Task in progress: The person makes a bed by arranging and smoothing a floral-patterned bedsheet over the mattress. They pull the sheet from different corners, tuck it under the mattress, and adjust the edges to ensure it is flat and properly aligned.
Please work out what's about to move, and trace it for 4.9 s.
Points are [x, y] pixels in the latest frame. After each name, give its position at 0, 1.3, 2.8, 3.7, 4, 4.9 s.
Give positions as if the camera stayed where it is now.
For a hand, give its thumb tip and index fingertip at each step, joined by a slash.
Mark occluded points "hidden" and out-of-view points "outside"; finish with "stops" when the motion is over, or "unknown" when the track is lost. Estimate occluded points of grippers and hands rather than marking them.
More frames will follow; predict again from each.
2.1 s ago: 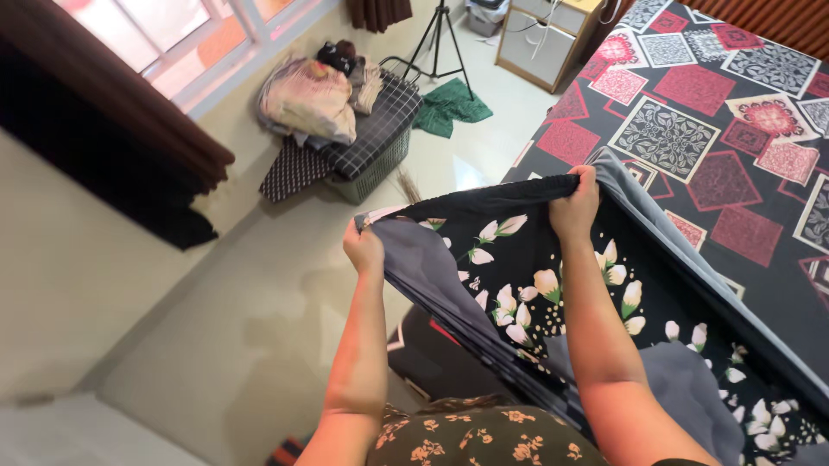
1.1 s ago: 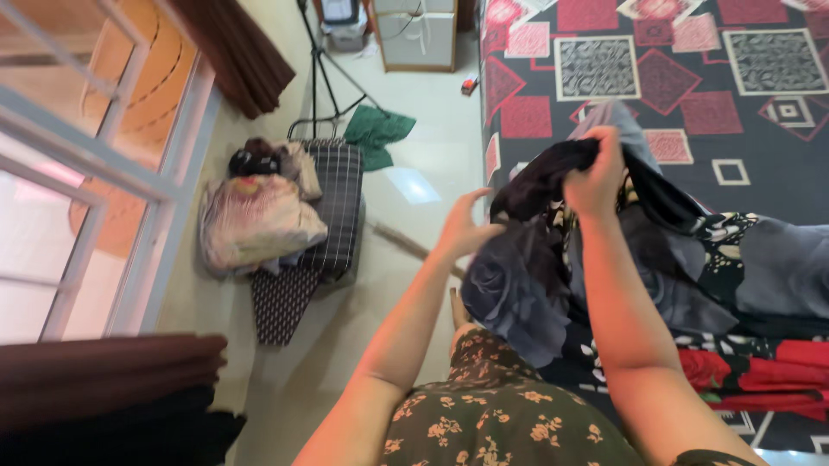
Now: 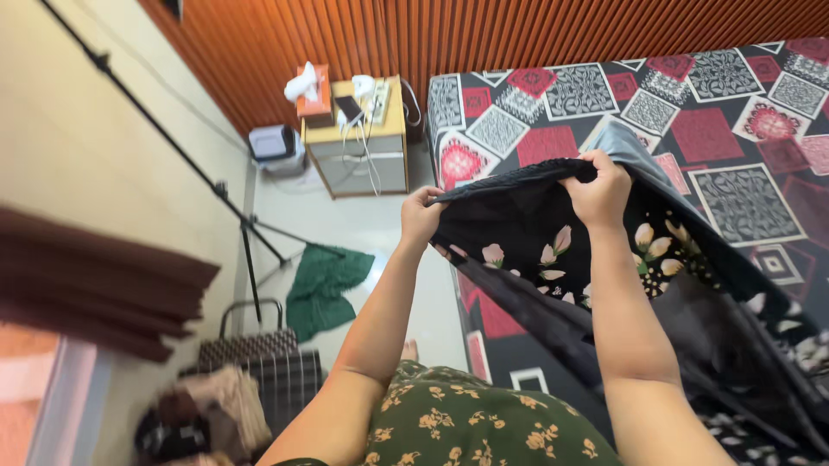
black floral bedsheet with red and grey roses: [648, 291] [514, 134] [529, 154] [639, 200] [639, 200] [717, 225]
left hand: [448, 198]/[445, 195] [434, 93]/[434, 98] [444, 146]/[441, 155] [526, 146]/[523, 146] [560, 206]/[558, 205] [594, 181]/[592, 185]
right hand: [555, 169]/[578, 161] [466, 62]/[469, 54] [455, 92]/[464, 84] [553, 222]/[552, 230] [574, 287]/[570, 293] [694, 260]/[704, 269]

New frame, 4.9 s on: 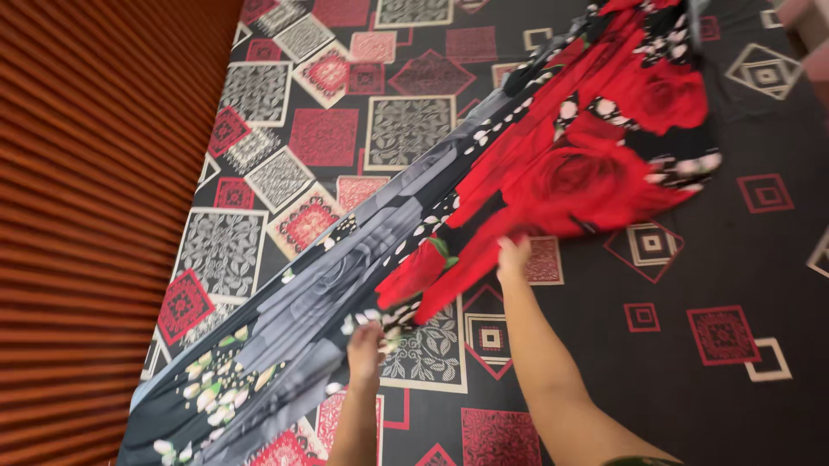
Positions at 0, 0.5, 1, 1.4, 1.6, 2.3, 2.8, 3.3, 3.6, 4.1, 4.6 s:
black floral bedsheet with red and grey roses: [466, 207] [397, 272] [441, 309] [412, 313] [432, 311] [609, 380] [733, 375] [821, 296] outside outside [807, 320]
left hand: [373, 323]/[377, 322] [476, 328]/[478, 322] [455, 373]/[460, 349] [488, 313]/[486, 299] [503, 336]/[506, 338] outside/[753, 456] outside outside outside outside outside
right hand: [499, 238]/[509, 229] [478, 366]/[471, 360] [685, 342]/[686, 339] [438, 425]/[445, 393] [541, 397]/[539, 383] outside outside outside outside outside outside

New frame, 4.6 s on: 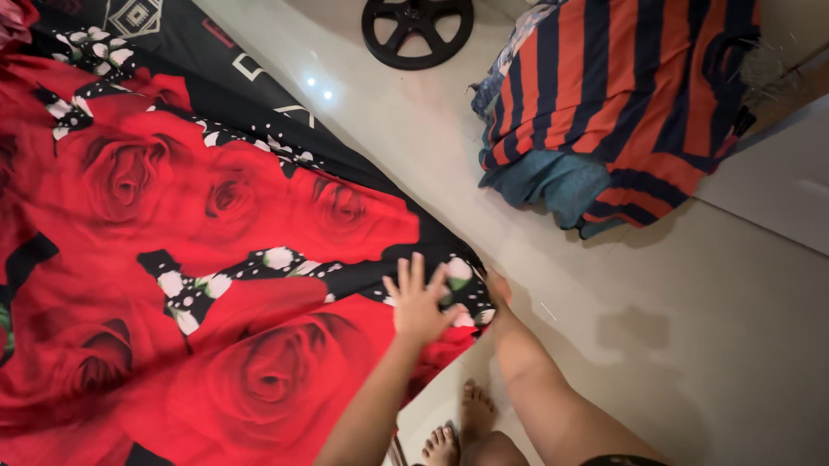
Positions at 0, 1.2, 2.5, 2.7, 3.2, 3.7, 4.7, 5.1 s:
black floral bedsheet with red and grey roses: [168, 291] [118, 346] [118, 346] [118, 346] [118, 346] [118, 346] outside outside
left hand: [468, 311]/[448, 266] [273, 274]/[254, 237] [185, 12]/[188, 16] outside outside outside outside outside
right hand: [473, 263]/[474, 270] outside/[722, 17] outside outside outside outside outside outside

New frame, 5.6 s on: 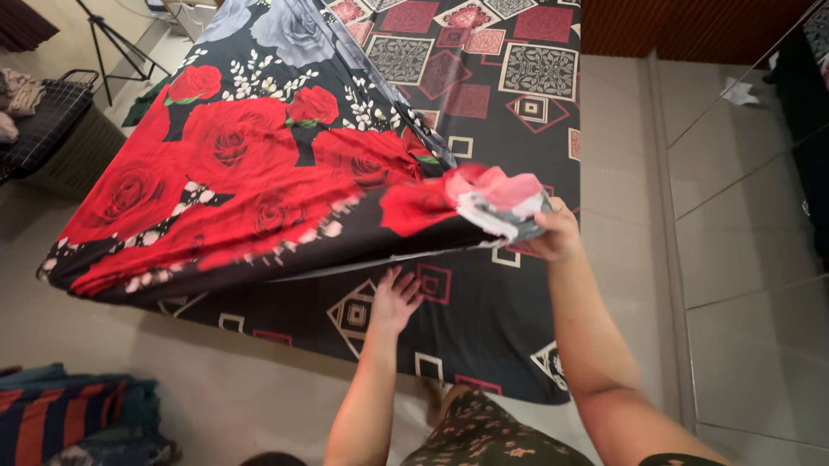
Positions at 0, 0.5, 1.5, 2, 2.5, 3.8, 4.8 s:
black floral bedsheet with red and grey roses: [278, 155] [291, 203] [369, 238] [374, 274] [420, 284] [441, 276] [424, 252]
left hand: [388, 275]/[401, 270] [436, 317]/[464, 293] [457, 319]/[474, 293] [492, 403]/[514, 366] [483, 335]/[503, 308] [528, 402]/[532, 408] [539, 367]/[522, 370]
right hand: [534, 217]/[519, 206] [503, 312]/[492, 328] [565, 304]/[562, 306] [545, 366]/[536, 379] [624, 247]/[613, 258] [562, 383]/[564, 382] [614, 295]/[595, 297]

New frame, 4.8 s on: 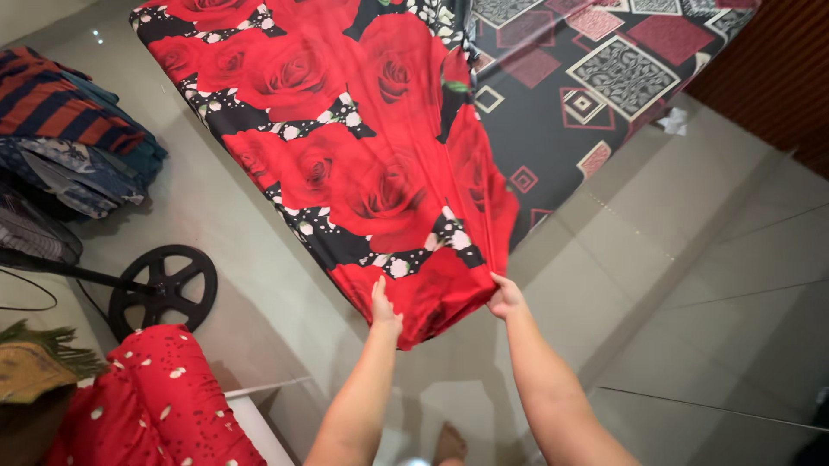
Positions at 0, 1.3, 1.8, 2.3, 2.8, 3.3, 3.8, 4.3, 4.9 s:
black floral bedsheet with red and grey roses: [343, 116] [408, 12] [459, 3] outside outside outside outside outside outside
left hand: [381, 278]/[377, 283] [596, 163]/[576, 157] [662, 98]/[653, 82] [688, 72]/[678, 68] [693, 10]/[685, 4] outside outside outside outside
right hand: [489, 269]/[477, 265] [580, 107]/[566, 115] [641, 75]/[628, 82] [669, 42]/[662, 48] [680, 5]/[679, 6] outside/[662, 8] outside outside outside

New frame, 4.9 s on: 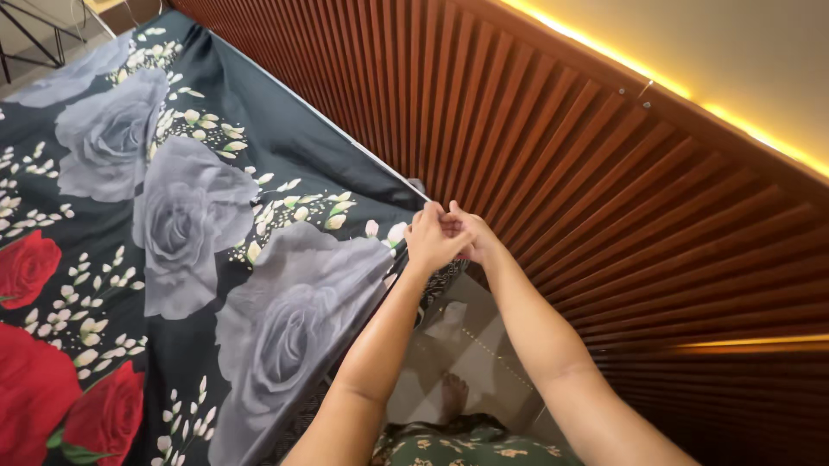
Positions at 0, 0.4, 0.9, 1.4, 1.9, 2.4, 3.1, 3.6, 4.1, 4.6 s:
black floral bedsheet with red and grey roses: [168, 259] [219, 247] [259, 257] [298, 246] [321, 232] [309, 222] [94, 390] stops
left hand: [468, 233]/[439, 213] [491, 272]/[469, 240] [448, 285]/[447, 263] [462, 270]/[466, 254] [469, 263]/[472, 238] [467, 257]/[467, 232] [395, 309]/[396, 294] [181, 459]/[151, 451] outside outside
right hand: [451, 209]/[443, 222] [459, 234]/[458, 237] [480, 251]/[479, 252] [476, 253]/[475, 255] [478, 270]/[471, 273] [476, 251]/[462, 243] [447, 253]/[448, 256] [254, 263]/[256, 264] outside outside

